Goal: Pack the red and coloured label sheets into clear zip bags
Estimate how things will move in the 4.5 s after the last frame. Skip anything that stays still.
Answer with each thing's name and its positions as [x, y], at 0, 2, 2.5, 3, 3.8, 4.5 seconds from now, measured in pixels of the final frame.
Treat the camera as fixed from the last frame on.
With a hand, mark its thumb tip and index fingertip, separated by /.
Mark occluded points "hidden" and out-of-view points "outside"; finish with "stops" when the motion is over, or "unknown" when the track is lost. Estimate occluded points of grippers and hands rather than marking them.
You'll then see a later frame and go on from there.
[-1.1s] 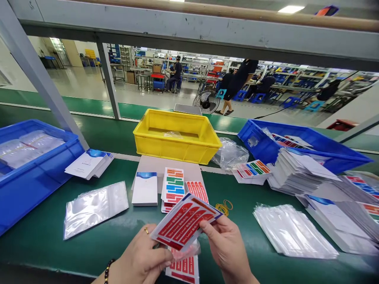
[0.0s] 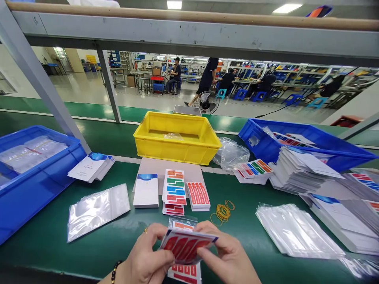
clear zip bag: [185, 248] [182, 240] stops
clear zip bag: hidden [102, 208] [110, 233] [136, 231] [145, 239] [146, 245]
left hand: [169, 257]/[179, 263] [99, 212]/[98, 223] [107, 223]/[107, 235] [147, 225]/[143, 242] [149, 226]/[144, 242] [138, 234]/[133, 250]
right hand: [197, 246]/[193, 248] [192, 223]/[192, 213] unknown

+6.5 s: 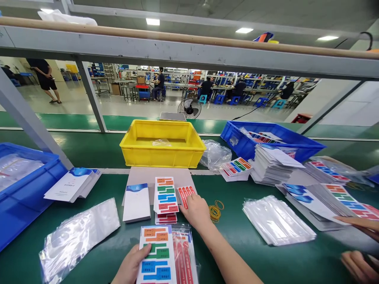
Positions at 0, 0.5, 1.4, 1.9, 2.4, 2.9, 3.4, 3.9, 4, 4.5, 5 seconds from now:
clear zip bag: hidden [199, 270] [196, 266] [177, 281] [191, 261] [190, 253] [189, 254] [188, 257] [187, 257] [180, 251] [180, 251]
red label sheet: [187, 195] [187, 196] [161, 252] [179, 247] [193, 234] [186, 249] [187, 252] [187, 256] [186, 257] [183, 251] [183, 251]
left hand: [154, 241]/[158, 248] [160, 236]/[166, 241] [166, 247]/[173, 242] [173, 266]/[176, 255] [172, 267]/[183, 267] [168, 268]/[179, 271] [168, 267]/[177, 270] [179, 280]/outside [178, 279]/outside [105, 236]/[108, 233] [76, 237]/[72, 251]
right hand: [183, 202]/[188, 202] [194, 203]/[190, 202] outside [192, 233]/[188, 229] [202, 224]/[198, 220] [192, 272]/[189, 262] [197, 264]/[190, 271] [191, 281]/outside [191, 277]/outside [183, 228]/[179, 220] outside/[158, 242]

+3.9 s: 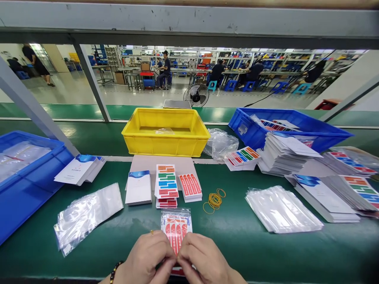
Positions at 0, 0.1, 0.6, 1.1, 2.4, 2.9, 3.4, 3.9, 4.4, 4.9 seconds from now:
clear zip bag: [176, 235] [176, 235] [169, 230] stops
clear zip bag: hidden hidden [95, 208] [94, 208] [149, 234] [154, 231] [152, 233] [142, 249] [145, 257] [148, 246]
white and blue card: [139, 187] [139, 187] [139, 187] [139, 187] [139, 187] [139, 187] [139, 187] [137, 185] [138, 205] [142, 206]
left hand: [171, 255]/[177, 268] [171, 255]/[177, 263] [107, 215]/[110, 213] [82, 216]/[80, 227] [152, 225]/[148, 241] [156, 231]/[146, 247] [145, 234]/[152, 235] [138, 236]/[137, 248] [128, 212]/[141, 221] [134, 211]/[144, 217]
right hand: [183, 257]/[180, 266] [184, 253]/[179, 262] [181, 211]/[177, 205] [158, 259]/[158, 223] [153, 240]/[148, 234] [162, 223]/[160, 232] [160, 234]/[154, 239] [144, 204]/[138, 198] [142, 227]/[141, 226] [168, 196]/[166, 191]

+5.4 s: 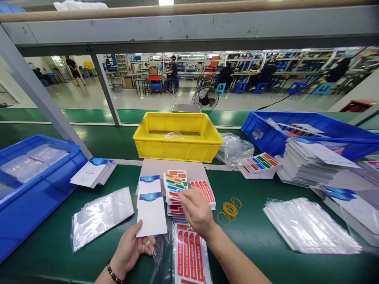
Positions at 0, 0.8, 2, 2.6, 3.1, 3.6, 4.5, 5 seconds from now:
clear zip bag: [160, 256] hidden hidden hidden hidden hidden hidden [186, 282]
multicoloured label sheet: [175, 188] [162, 237] [184, 247] [183, 246] [183, 247] [183, 247] [182, 246] [180, 244]
right hand: [181, 202]/[174, 198] [170, 228]/[165, 219] [201, 195]/[207, 197] [202, 204]/[202, 196] [201, 200]/[203, 191] [203, 188]/[210, 191] [204, 204]/[202, 203] [211, 202]/[203, 202]

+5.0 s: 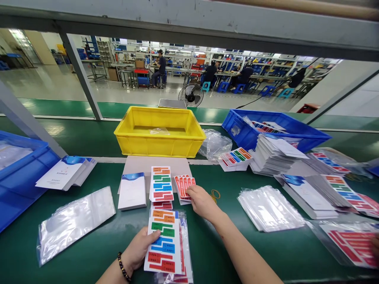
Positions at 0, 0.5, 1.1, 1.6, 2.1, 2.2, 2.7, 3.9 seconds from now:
clear zip bag: [166, 278] [165, 277] [167, 264] [168, 252] [177, 254] [179, 254] [179, 255] [175, 243]
multicoloured label sheet: [162, 241] [155, 257] hidden hidden hidden hidden hidden hidden
red label sheet: [185, 187] [162, 229] [166, 246] [187, 214] [186, 221] [187, 224] [182, 230] [175, 241]
left hand: [163, 232]/[168, 232] [155, 219]/[163, 227] [164, 235]/[173, 238] [165, 255]/[179, 240] [161, 246]/[172, 248] [160, 244]/[173, 246] [165, 252]/[178, 254] [164, 254]/[170, 262]
right hand: [192, 196]/[186, 196] [172, 252]/[162, 243] [181, 236]/[178, 217] [213, 208]/[207, 199] [202, 216]/[195, 208] [200, 217]/[192, 211] [194, 218]/[188, 221] [189, 255]/[181, 260]

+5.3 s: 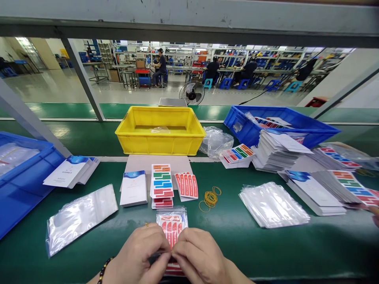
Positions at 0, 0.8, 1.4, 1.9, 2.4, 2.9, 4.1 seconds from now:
clear zip bag: [172, 230] [172, 233] [172, 236] [171, 233] [166, 233] [167, 240] [167, 240]
red label sheet: [172, 232] [172, 234] [172, 236] [171, 234] [166, 235] [168, 241] [168, 241]
clear zip bag: [82, 218] [82, 218] [82, 218] [82, 218] [82, 218] [82, 218] [130, 236]
left hand: [166, 249]/[169, 261] [159, 244]/[158, 253] [165, 249]/[169, 262] [162, 254]/[170, 265] [156, 246]/[160, 254] [96, 217]/[100, 214] [141, 239]/[139, 246]
right hand: [180, 253]/[173, 260] [185, 244]/[179, 253] [178, 253]/[173, 262] [177, 255]/[172, 265] [183, 242]/[181, 256] [162, 238]/[162, 214] [148, 236]/[138, 223]

